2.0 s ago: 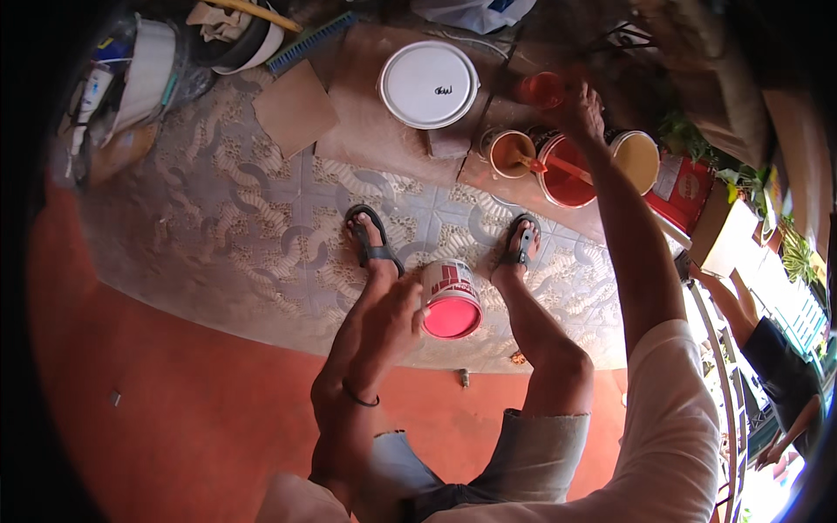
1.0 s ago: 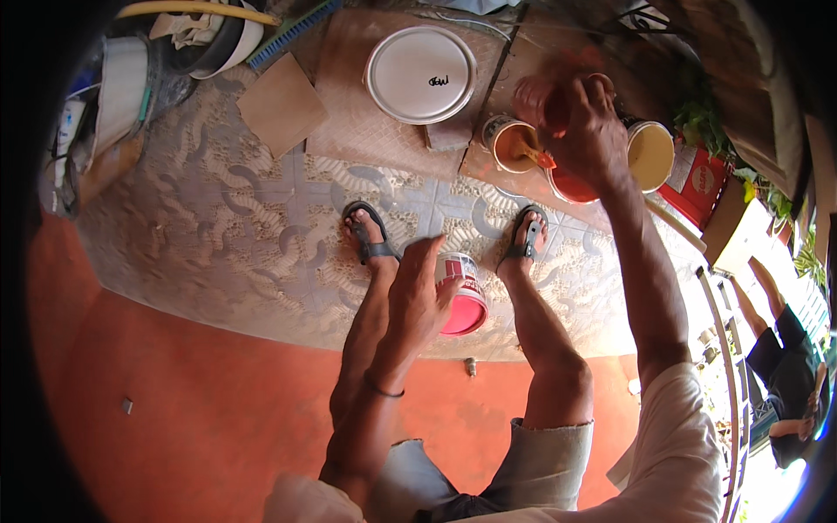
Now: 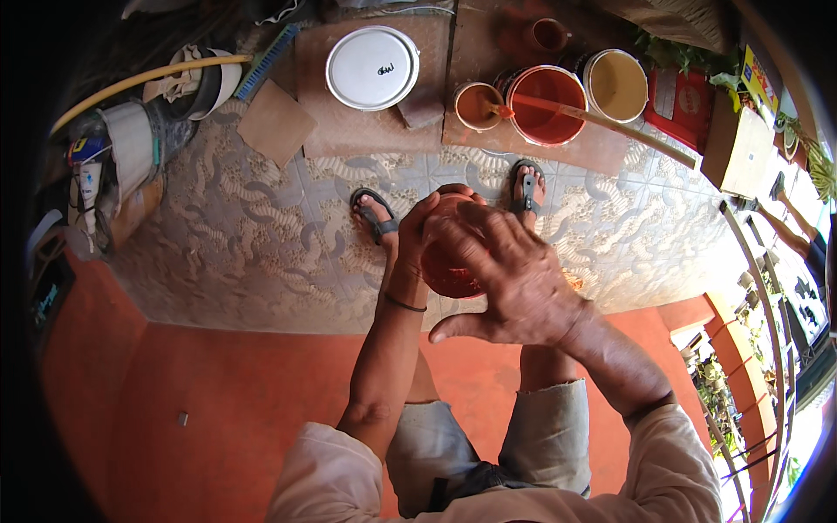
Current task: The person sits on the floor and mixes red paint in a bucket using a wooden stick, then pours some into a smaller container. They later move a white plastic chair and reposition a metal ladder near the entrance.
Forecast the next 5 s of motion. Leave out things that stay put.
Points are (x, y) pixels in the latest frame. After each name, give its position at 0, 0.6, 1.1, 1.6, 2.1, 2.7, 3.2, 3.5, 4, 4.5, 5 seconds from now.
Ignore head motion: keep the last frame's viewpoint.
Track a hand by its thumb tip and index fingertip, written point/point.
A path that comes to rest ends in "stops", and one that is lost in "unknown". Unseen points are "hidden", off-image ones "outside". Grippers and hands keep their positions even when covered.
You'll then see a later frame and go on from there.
red paint-coated plastic cup: (451, 255) (414, 273) (405, 269) (410, 267) (409, 266) (407, 266) (408, 263) (411, 262) (408, 261) (406, 217) (382, 171)
wooden-handled paintbrush: (498, 110) (502, 105) (491, 113) (496, 121) (501, 128) (512, 120) (501, 138) (503, 140) (509, 144) (494, 150) (381, 128)
left hand: (428, 195)/(464, 192) (387, 233)/(421, 222) (376, 226)/(413, 214) (383, 223)/(421, 213) (384, 223)/(422, 213) (383, 223)/(422, 213) (384, 222)/(423, 211) (387, 220)/(426, 211) (385, 220)/(425, 208) (374, 187)/(423, 181) (360, 156)/(383, 147)
right hand: (451, 287)/(449, 218) (506, 110)/(511, 99) (514, 130)/(517, 117) (515, 140)/(520, 134) (522, 145)/(527, 143) (537, 145)/(545, 149) (518, 165)/(524, 155) (520, 167)/(527, 158) (526, 170)/(534, 160) (515, 191)/(510, 184) (395, 161)/(394, 148)

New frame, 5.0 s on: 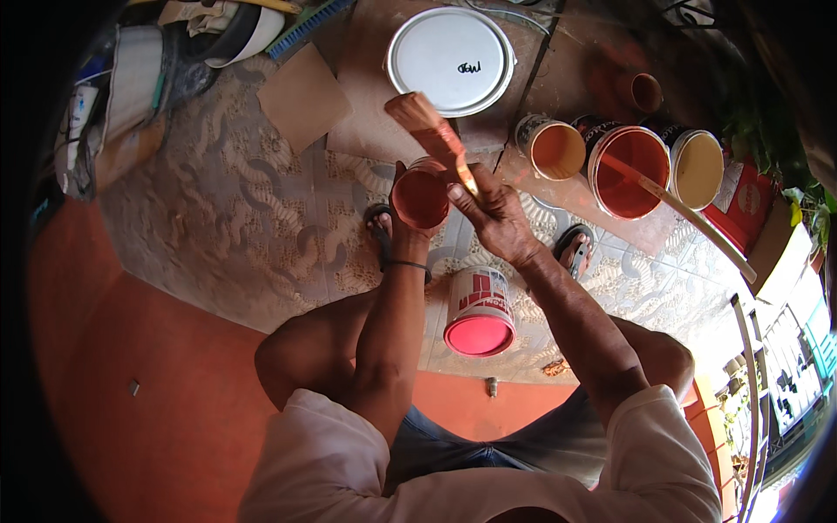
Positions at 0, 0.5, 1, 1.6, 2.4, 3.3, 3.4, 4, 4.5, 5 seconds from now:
red paint-coated plastic cup: (422, 195) (407, 166) (405, 163) stops
wooden-handled paintbrush: (442, 141) (394, 133) (414, 134) (581, 174) (577, 192) (578, 185) (578, 185) (574, 186) (576, 214) (566, 194)
left hand: (394, 166)/(426, 164) (388, 141)/(406, 137) (387, 145)/(414, 141) (558, 163)/(540, 103) (560, 163)/(553, 115) (557, 166)/(548, 118) stops
right hand: (449, 190)/(449, 172) (415, 162)/(420, 149) (433, 164)/(444, 150) (582, 211)/(588, 204) (587, 228)/(592, 222) (593, 234)/(596, 212) (593, 235)/(597, 214) (584, 227)/(582, 196) (582, 253)/(583, 223) (580, 213)/(569, 225)

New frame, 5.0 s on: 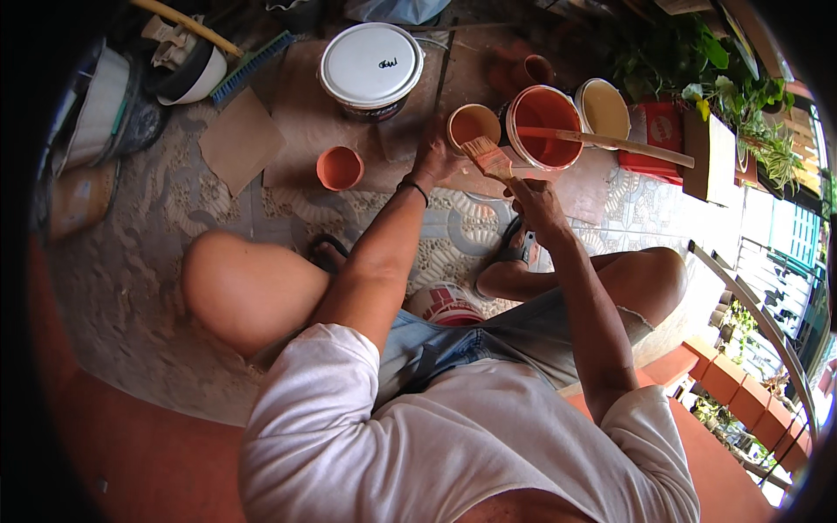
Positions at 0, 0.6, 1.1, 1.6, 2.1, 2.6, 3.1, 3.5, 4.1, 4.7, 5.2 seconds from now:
red paint-coated plastic cup: (340, 169) (340, 169) (340, 169) (340, 169) (340, 169) (340, 169) (342, 172) (342, 169) (416, 163) (574, 139) (562, 113)
wooden-handled paintbrush: (494, 163) (499, 169) (513, 179) (507, 171) (489, 155) (581, 160) (687, 145) (671, 131) (709, 149) (718, 170) (710, 160)
left hand: (477, 155)/(460, 116) (478, 152)/(462, 114) (474, 155)/(464, 115) (475, 157)/(460, 113) (454, 154)/(449, 131) (427, 176)/(423, 176) (357, 176)/(305, 182) (359, 169)/(336, 163) (401, 176)/(360, 149) (502, 154)/(490, 100) (493, 129)/(493, 83)
right hand: (513, 175)/(507, 195) (520, 185)/(510, 202) (532, 193)/(520, 207) (525, 189)/(518, 198) (502, 198)/(507, 190) (588, 210)/(589, 203) (677, 198)/(670, 186) (663, 172)/(649, 163) (698, 171)/(681, 159) (709, 187)/(694, 176) (700, 178)/(689, 170)

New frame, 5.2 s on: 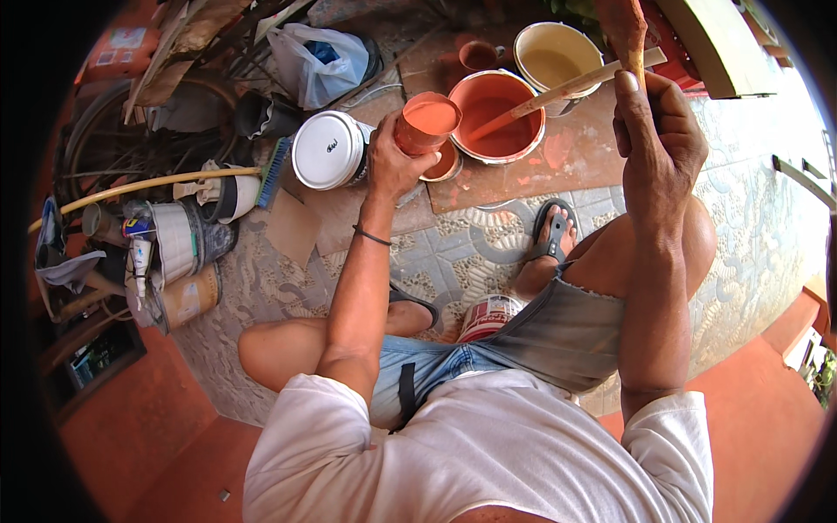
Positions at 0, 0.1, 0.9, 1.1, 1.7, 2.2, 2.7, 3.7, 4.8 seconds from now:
red paint-coated plastic cup: (426, 123) (428, 120) (440, 107) (440, 107) (441, 105) (442, 103) (442, 102) (449, 99) (437, 104)
wooden-handled paintbrush: (628, 35) (625, 36) (615, 43) (610, 44) (601, 45) (595, 46) (594, 48) (592, 44) (584, 44)
left hand: (435, 152)/(411, 113) (435, 150)/(413, 111) (434, 133)/(420, 97) (432, 132)/(421, 97) (426, 128)/(421, 93) (426, 121)/(422, 90) (428, 124)/(421, 87) (446, 126)/(422, 78) (455, 133)/(420, 86)
right hand: (623, 74)/(618, 71) (620, 73)/(616, 69) (608, 75)/(606, 75) (604, 76)/(603, 74) (595, 77)/(596, 69) (590, 79)/(592, 71) (588, 79)/(591, 74) (588, 81)/(593, 75) (586, 85)/(587, 84)

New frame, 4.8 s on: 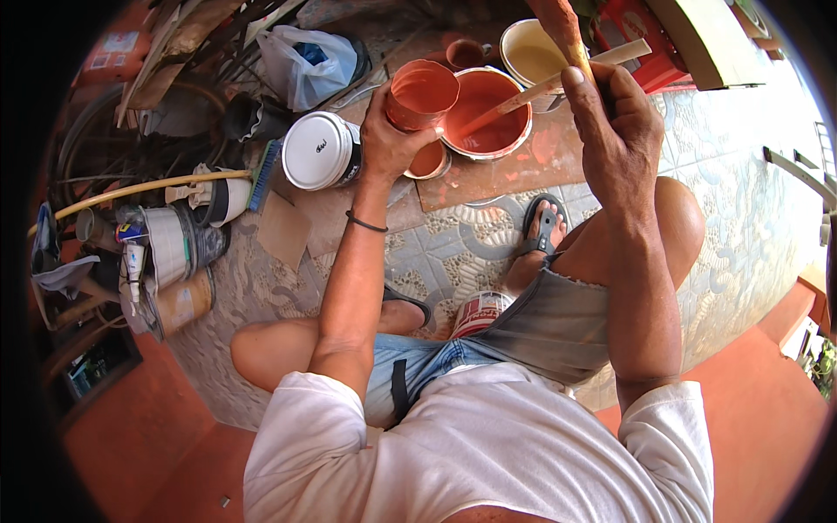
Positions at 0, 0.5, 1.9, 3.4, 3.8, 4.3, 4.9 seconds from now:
red paint-coated plastic cup: (421, 95) (366, 158) (351, 211) stops
wooden-handled paintbrush: (564, 31) (493, 53) (519, 138) (527, 153) (549, 144) (531, 182) (531, 182)
white round bucket lid with black writing: (315, 150) (315, 150) (315, 150) (315, 150) (315, 150) (315, 150) (335, 139)
left hand: (441, 125)/(406, 80) (408, 169)/(359, 142) (391, 213)/(357, 237) (381, 237)/(385, 205) (397, 259)/(390, 227) (352, 232)/(347, 218) (305, 144)/(300, 145)
right hand: (566, 70)/(568, 70) (572, 70)/(541, 92) (587, 150)/(583, 140) (588, 155)/(591, 154) (597, 166)/(599, 168) (598, 129)/(601, 134) (499, 106)/(506, 116)

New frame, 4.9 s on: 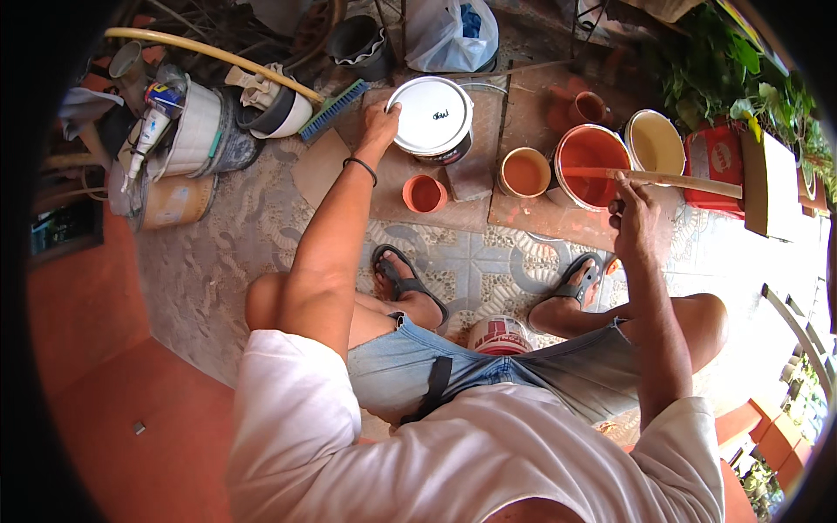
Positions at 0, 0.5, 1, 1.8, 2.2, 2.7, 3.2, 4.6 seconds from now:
red paint-coated plastic cup: (424, 194) (424, 194) (424, 194) (424, 194) (422, 195) (421, 191) (405, 187) (402, 174)
long wooden stirring stick: (654, 178) (658, 175) (653, 170) (675, 165) (674, 202) (682, 217) (675, 229) (473, 77)
white round bucket lid with black writing: (429, 115) (434, 115) (464, 139) (503, 148) stops
left hand: (404, 104)/(393, 103) (388, 107)/(387, 105) (446, 97)/(442, 83) (317, 187)/(318, 162) (430, 217)/(414, 184) (437, 212)/(421, 185) (425, 206)/(413, 190) (435, 188)/(412, 164)
right hand: (618, 176)/(614, 185) (665, 160)/(663, 170) (621, 163)/(626, 167) (642, 155)/(655, 156) (650, 186)/(655, 191) (688, 205)/(686, 212) (706, 248)/(701, 251) (449, 92)/(454, 86)

